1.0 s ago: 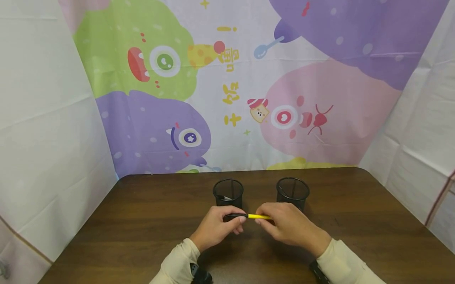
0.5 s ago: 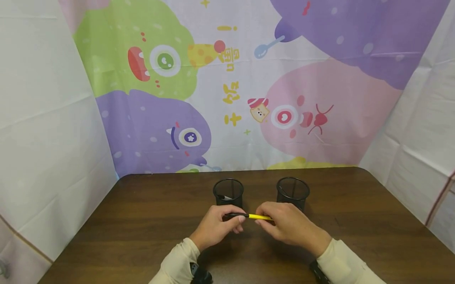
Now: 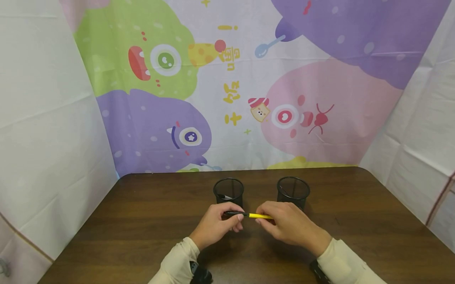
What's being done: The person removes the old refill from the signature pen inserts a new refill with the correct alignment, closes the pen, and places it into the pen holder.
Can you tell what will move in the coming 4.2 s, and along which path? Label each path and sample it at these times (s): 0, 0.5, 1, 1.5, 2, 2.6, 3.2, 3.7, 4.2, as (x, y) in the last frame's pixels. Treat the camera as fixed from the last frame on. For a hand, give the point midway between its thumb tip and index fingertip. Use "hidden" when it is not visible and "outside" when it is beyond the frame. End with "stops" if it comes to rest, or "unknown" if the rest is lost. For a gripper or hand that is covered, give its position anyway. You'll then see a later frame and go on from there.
black pen grip section: (234, 214) (233, 213) (231, 212) (228, 210) (225, 209) (222, 208) stops
thin pen refill: hidden (247, 214) (246, 213) (245, 212) (242, 211) (239, 209) stops
left hand: (241, 212) (240, 212) (238, 211) (237, 209) (234, 207) (230, 206) stops

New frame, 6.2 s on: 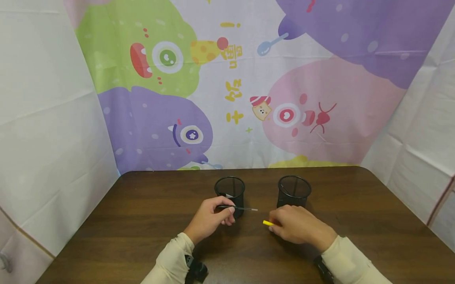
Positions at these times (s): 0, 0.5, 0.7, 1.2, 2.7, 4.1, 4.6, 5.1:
black pen grip section: (225, 207) (226, 207) (226, 207) (226, 207) (226, 207) (227, 208) (231, 211) (236, 214)
thin pen refill: (241, 208) (241, 208) (241, 208) (241, 208) (241, 209) (244, 210) (248, 213) (252, 216)
left hand: (232, 206) (233, 206) (233, 206) (233, 206) (234, 206) (235, 207) (239, 210) (244, 212)
right hand: (267, 225) (267, 226) (269, 228) (269, 229) (266, 228) (258, 218) (255, 216) (254, 216)

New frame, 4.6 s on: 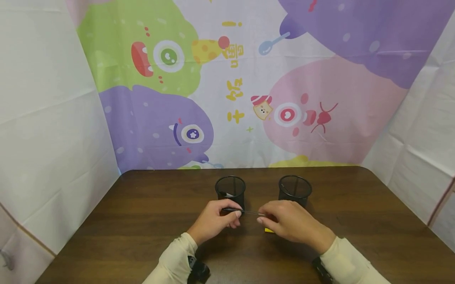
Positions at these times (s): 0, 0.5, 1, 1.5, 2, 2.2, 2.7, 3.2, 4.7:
black pen grip section: (232, 210) (236, 213) stops
left hand: (240, 209) (244, 212) stops

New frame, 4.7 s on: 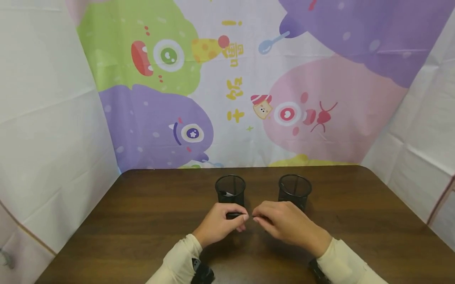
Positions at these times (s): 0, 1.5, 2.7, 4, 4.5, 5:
thin pen refill: (252, 218) (252, 213) (254, 210) (259, 208) (263, 210) (265, 214)
right hand: (251, 215) (256, 212) (257, 207) (262, 207) (263, 209) (264, 212)

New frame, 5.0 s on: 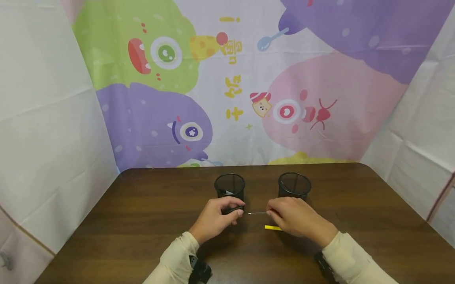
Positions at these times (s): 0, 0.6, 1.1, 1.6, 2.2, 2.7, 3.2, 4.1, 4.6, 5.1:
thin pen refill: (264, 212) (266, 216) (268, 219) (269, 222) (269, 223) (269, 225) stops
right hand: (263, 210) (266, 213) (267, 215) (269, 217) (270, 218) (270, 219) (268, 218) (268, 200) (275, 190) (281, 186)

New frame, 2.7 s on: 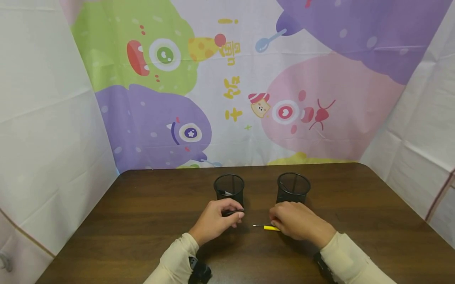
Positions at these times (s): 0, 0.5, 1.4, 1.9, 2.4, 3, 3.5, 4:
right hand: (269, 219) (267, 219) (267, 200) (274, 190) (280, 186) (279, 188) (278, 191) (276, 192)

